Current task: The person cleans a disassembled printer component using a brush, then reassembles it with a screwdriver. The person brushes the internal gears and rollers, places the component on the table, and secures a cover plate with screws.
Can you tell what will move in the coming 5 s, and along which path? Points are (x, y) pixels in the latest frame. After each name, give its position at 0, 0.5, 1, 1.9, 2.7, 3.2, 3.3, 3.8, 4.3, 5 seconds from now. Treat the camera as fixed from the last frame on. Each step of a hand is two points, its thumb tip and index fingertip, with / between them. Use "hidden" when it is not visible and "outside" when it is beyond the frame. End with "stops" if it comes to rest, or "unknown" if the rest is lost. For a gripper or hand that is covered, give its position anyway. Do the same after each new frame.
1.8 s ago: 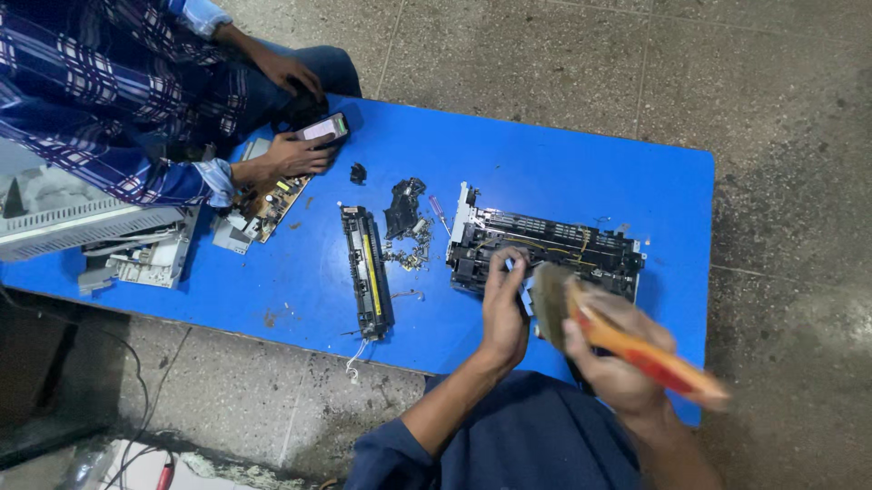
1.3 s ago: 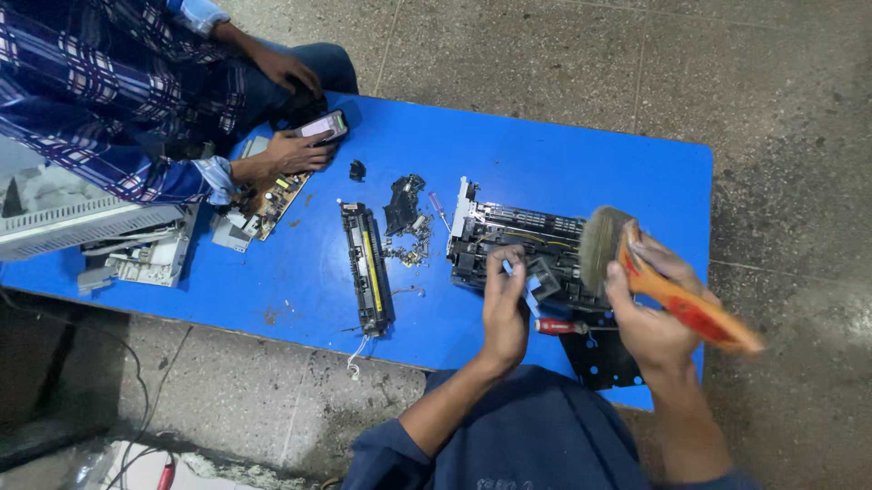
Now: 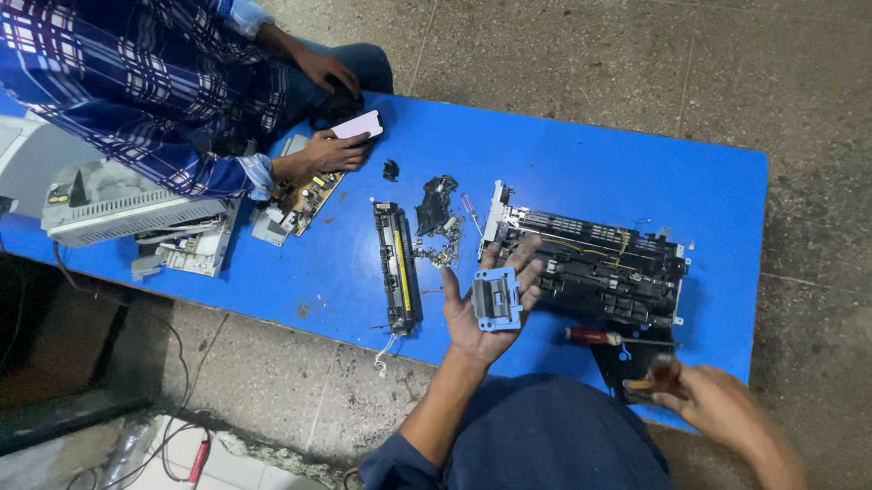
orange-handled paintbrush: (651, 382) (644, 362) (615, 385) (661, 366) (645, 375) (608, 365) stops
small blue plastic cover plate: (496, 299) (512, 305) (511, 302) (532, 305) (474, 288) (459, 309) (464, 307) (477, 304) (478, 295) (498, 299)
black and gray printer chassis: (586, 265) (586, 265) (586, 265) (586, 265) (586, 265) (586, 265) (586, 265) (596, 273) (606, 279) (612, 279)
left hand: (436, 269)/(496, 243) (495, 300)/(506, 244) (521, 309)/(506, 245) (547, 324)/(524, 275) (485, 282)/(463, 261) (476, 302)/(441, 272) (484, 303)/(459, 270) (497, 295)/(473, 286) (505, 288)/(476, 284) (525, 306)/(500, 279)
right hand: (655, 395)/(670, 384) (602, 369)/(623, 348) (572, 365)/(604, 353) (603, 340)/(621, 329) (649, 389)/(640, 363) (623, 357)/(632, 336) (634, 343)/(652, 328) (629, 322)/(634, 318) (638, 302)/(657, 301) (636, 306)/(656, 298)

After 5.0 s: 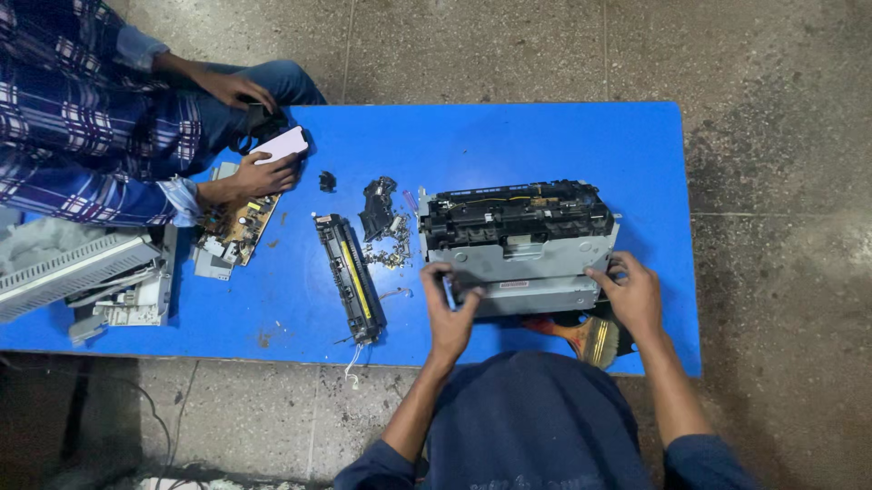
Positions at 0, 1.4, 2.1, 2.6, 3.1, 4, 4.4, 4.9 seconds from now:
small blue plastic cover plate: (451, 290) (523, 262) (525, 251) (522, 252) (528, 252) (532, 247) (528, 246) (524, 247)
left hand: (478, 292)/(450, 271) (509, 274)/(496, 255) (510, 262)/(501, 251) (505, 264)/(502, 247) (504, 265)/(511, 244) (525, 251)/(525, 235) (525, 256)/(517, 218) (525, 256)/(513, 223)

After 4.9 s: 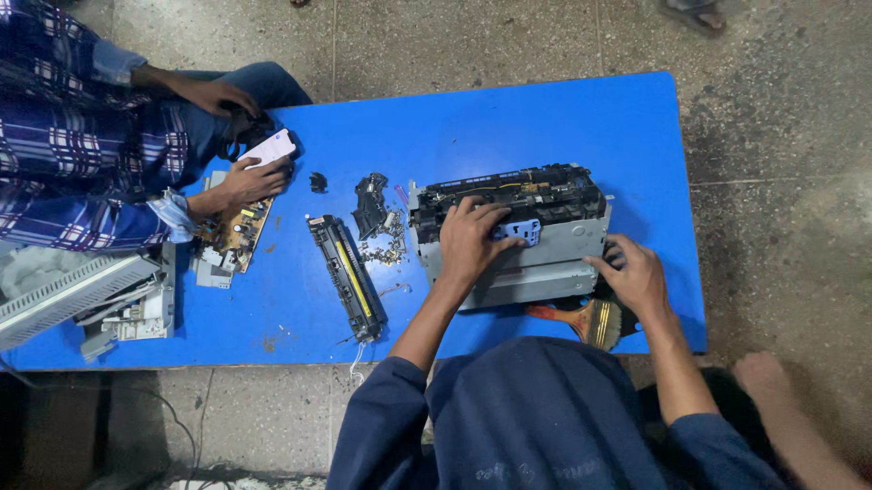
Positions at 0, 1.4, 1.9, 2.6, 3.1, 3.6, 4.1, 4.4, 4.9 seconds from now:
small blue plastic cover plate: (518, 234) (514, 238) (511, 230) (506, 215) (506, 212) (507, 213) (506, 212) (508, 210) (507, 204)
left hand: (520, 243)/(505, 210) (504, 248)/(492, 217) (504, 240)/(490, 212) (502, 222)/(488, 192) (503, 221)/(488, 192) (502, 221)/(489, 194) (502, 221)/(487, 191) (504, 224)/(488, 189) (499, 219)/(484, 181)
right hand: (585, 260)/(604, 240) (521, 246)/(523, 217) (522, 238)/(523, 210) (518, 213)/(521, 191) (518, 215)/(520, 191) (519, 214)/(520, 191) (588, 263)/(593, 255) (613, 281)/(618, 271) (562, 305)/(566, 288)

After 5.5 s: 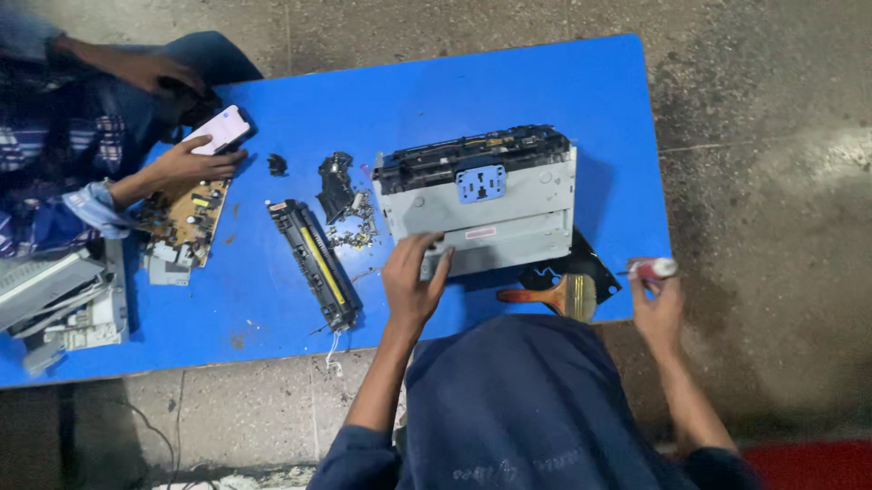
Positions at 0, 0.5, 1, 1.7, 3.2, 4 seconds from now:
red-handled screwdriver: (647, 269) (686, 287) (726, 308) (591, 345) (549, 335) (523, 257)
left hand: (449, 252)/(438, 236) (605, 283)/(606, 276) (612, 279)/(620, 271) (486, 245)/(486, 219) (462, 244)/(458, 217) (506, 190)/(486, 161)
right hand: (633, 271)/(642, 262) (664, 287)/(668, 281) (699, 308)/(731, 303) (619, 314)/(688, 292) (569, 299)/(614, 284) (536, 239)/(560, 238)

